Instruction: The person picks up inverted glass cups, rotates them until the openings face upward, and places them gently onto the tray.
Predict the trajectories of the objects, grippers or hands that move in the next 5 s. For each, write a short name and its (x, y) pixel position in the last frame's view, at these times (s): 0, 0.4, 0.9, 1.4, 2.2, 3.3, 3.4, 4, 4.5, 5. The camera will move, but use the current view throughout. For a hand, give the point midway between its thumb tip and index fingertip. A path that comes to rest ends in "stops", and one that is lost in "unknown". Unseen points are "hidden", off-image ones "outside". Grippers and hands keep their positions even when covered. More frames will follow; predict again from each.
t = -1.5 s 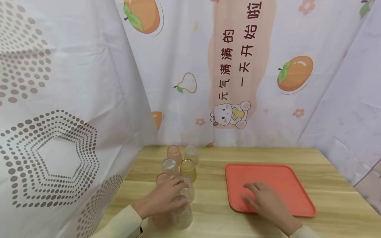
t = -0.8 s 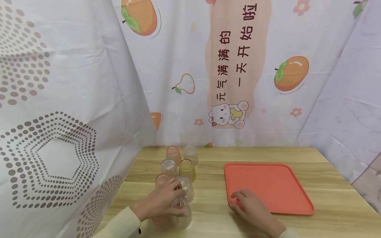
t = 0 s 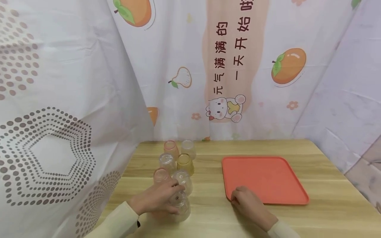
clear glass cup: (180, 208) (180, 207) (185, 205) (194, 197) (202, 192) (213, 187) (214, 185) (228, 178) (235, 175) (242, 172)
left hand: (180, 204) (179, 204) (183, 202) (190, 198) (192, 196) (195, 197) (195, 198) (204, 200) (211, 197) (217, 198)
right hand: (233, 205) (232, 204) (232, 205) (222, 203) (214, 198) (222, 189) (225, 188) (237, 181) (244, 180) (250, 178)

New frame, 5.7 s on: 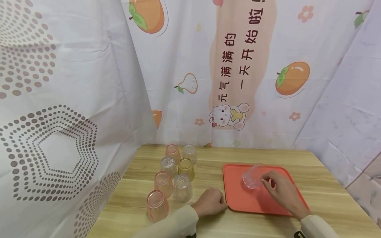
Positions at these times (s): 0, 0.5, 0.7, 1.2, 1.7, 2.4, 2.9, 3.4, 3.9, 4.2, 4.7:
clear glass cup: (254, 177) (260, 174) (263, 174) (269, 172) (276, 170) (281, 168) (283, 170) stops
right hand: (262, 182) (268, 181) (270, 180) (276, 177) (282, 175) (286, 174) (287, 173) (286, 172) (276, 181) (270, 186) (255, 196)

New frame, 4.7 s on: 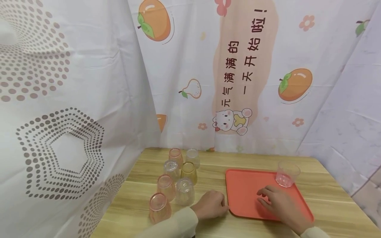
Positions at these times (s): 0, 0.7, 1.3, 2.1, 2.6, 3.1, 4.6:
left hand: (225, 212) (218, 211) (210, 208) (193, 198) (174, 194) (162, 196) (160, 206)
right hand: (258, 201) (246, 215) (237, 221) stops

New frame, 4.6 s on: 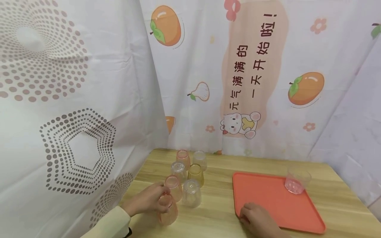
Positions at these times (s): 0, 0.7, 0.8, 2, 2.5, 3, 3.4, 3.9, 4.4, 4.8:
pink glass cup: (168, 210) (170, 212) (171, 213) (193, 216) (200, 217) (206, 219) (214, 216) (222, 212) (227, 209) (231, 206)
left hand: (167, 206) (168, 208) (169, 209) (191, 208) (197, 208) (200, 209) (205, 202) (211, 200) (216, 206) (215, 213)
right hand: (242, 224) (242, 224) (241, 224) (241, 225) (240, 224) (239, 224) (237, 216) (234, 212) (237, 206) (240, 206)

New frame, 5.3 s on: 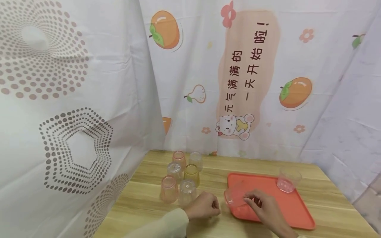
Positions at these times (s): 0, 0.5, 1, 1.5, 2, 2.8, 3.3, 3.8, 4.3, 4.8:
pink glass cup: (239, 196) (246, 193) (249, 191) (258, 189) (267, 189) (283, 192) (289, 193) (292, 194) (296, 196) (297, 196)
left hand: (218, 215) (223, 214) (226, 215) (226, 215) stops
right hand: (245, 201) (252, 200) (256, 198) (264, 196) (275, 195) (290, 198) (295, 199) (296, 201) stops

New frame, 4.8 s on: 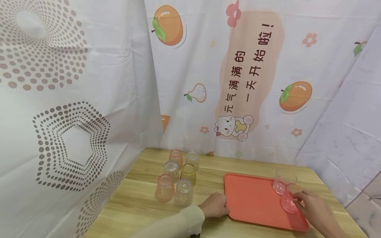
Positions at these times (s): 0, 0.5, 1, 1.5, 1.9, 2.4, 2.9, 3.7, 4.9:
left hand: (224, 214) (224, 214) (224, 213) (219, 214) (219, 212) (215, 209) (211, 201) (193, 189) (186, 191)
right hand: (295, 204) (282, 203) (269, 213) (257, 219) (247, 222) (242, 226) (234, 224) stops

